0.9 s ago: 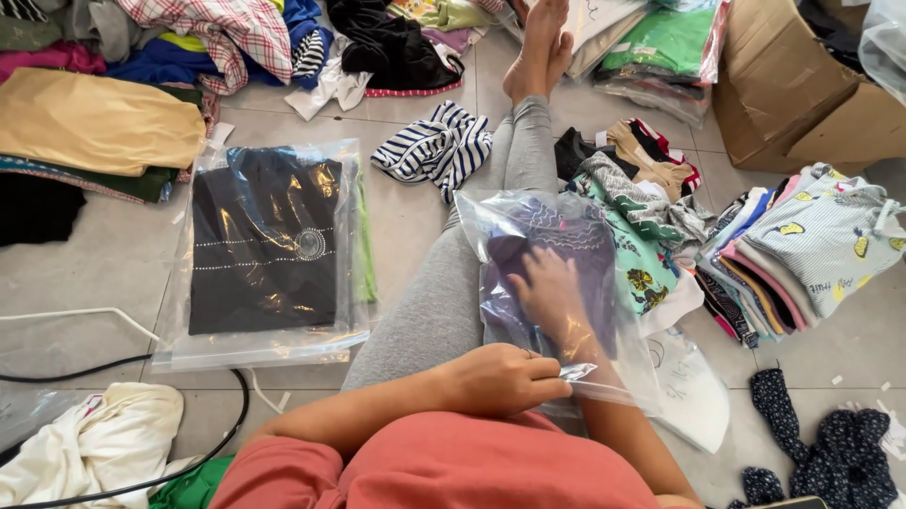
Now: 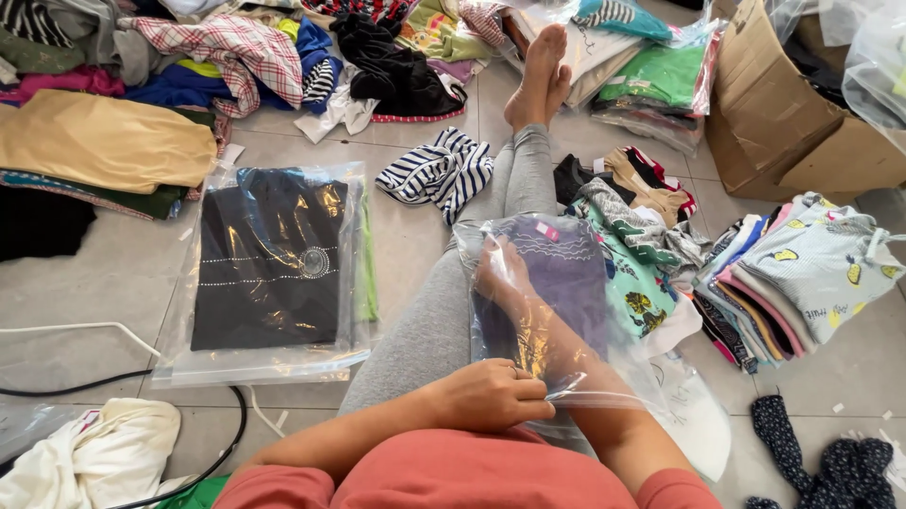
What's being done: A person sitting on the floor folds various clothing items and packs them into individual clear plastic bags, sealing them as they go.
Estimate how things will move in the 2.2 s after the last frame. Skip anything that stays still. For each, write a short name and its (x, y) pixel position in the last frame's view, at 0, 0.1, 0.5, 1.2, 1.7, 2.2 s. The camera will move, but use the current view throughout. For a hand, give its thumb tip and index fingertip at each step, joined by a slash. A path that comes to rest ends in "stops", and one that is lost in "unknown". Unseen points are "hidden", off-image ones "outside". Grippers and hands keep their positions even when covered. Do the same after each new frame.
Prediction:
clear plastic zip bag: (549, 311) (551, 308) (546, 307) (540, 299) (538, 308) (528, 308)
folded purple garment: (541, 290) (542, 286) (541, 287) (529, 284) (525, 283) (517, 281)
left hand: (534, 407)/(545, 405) (532, 403)/(543, 402) (531, 396)/(553, 387) (520, 400)/(541, 394) (520, 401)/(540, 394) (511, 395)/(525, 388)
right hand: (498, 244)/(488, 246) (488, 242)/(491, 248) (491, 252)/(493, 251) (451, 256)/(453, 229) (537, 231)/(557, 214) (511, 274)/(539, 258)

